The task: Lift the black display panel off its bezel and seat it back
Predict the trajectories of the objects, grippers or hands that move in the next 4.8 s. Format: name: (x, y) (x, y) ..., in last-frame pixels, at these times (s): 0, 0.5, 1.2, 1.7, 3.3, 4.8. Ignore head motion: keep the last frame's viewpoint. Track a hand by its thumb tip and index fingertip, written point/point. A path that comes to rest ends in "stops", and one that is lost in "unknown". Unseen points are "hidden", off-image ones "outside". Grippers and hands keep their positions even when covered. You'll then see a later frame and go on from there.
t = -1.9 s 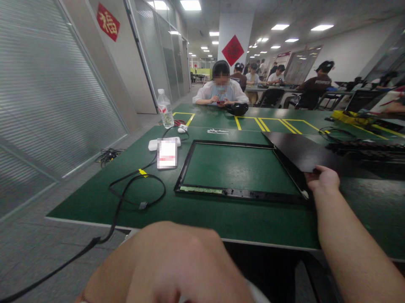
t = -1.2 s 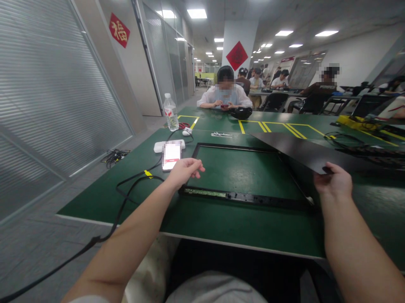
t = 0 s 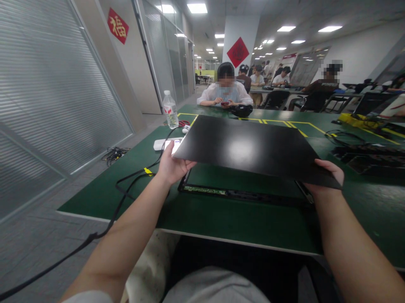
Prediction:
black display panel: (249, 148) (241, 156) (229, 157) (232, 156) (238, 164) (239, 163)
left hand: (176, 139)/(189, 144) (181, 145)/(186, 145) (178, 145)/(182, 141) (182, 145)/(186, 143) (195, 152)/(200, 153) (195, 152)/(194, 152)
right hand: (312, 161)/(309, 152) (297, 165)/(291, 154) (295, 163)/(293, 157) (296, 162)/(293, 158) (293, 164)/(291, 165) (289, 169)/(289, 168)

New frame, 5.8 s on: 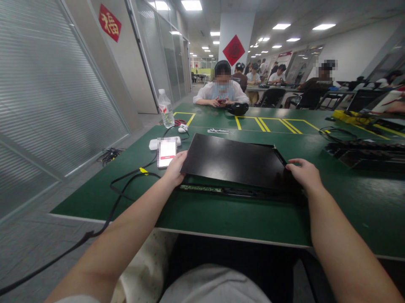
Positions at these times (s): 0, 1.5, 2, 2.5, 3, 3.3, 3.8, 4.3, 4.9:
left hand: (192, 152)/(190, 152) (192, 153)/(191, 152) (192, 159)/(190, 158) (196, 165)/(191, 167) stops

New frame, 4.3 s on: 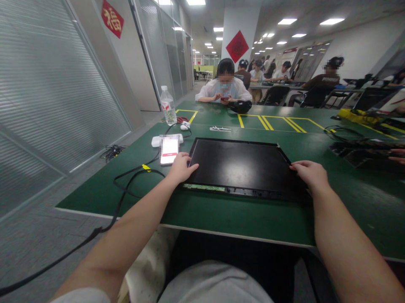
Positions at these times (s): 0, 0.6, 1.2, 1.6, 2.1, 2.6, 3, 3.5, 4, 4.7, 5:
left hand: (198, 165)/(193, 164) (197, 166)/(195, 163) (207, 181)/(208, 176) (203, 182)/(204, 178) (198, 182)/(202, 178) (199, 182)/(202, 179) (198, 182)/(202, 179) (194, 162)/(195, 161) (188, 165)/(189, 162) stops

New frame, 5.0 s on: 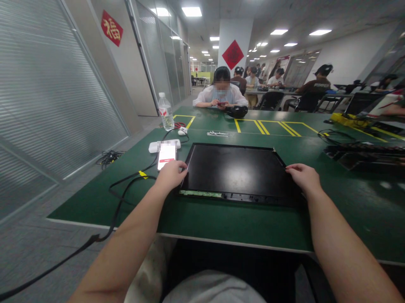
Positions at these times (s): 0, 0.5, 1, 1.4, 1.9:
left hand: (186, 171)/(186, 168) (182, 172)/(182, 171) (181, 172)/(180, 178) (180, 170)/(179, 172) (192, 164)/(182, 164)

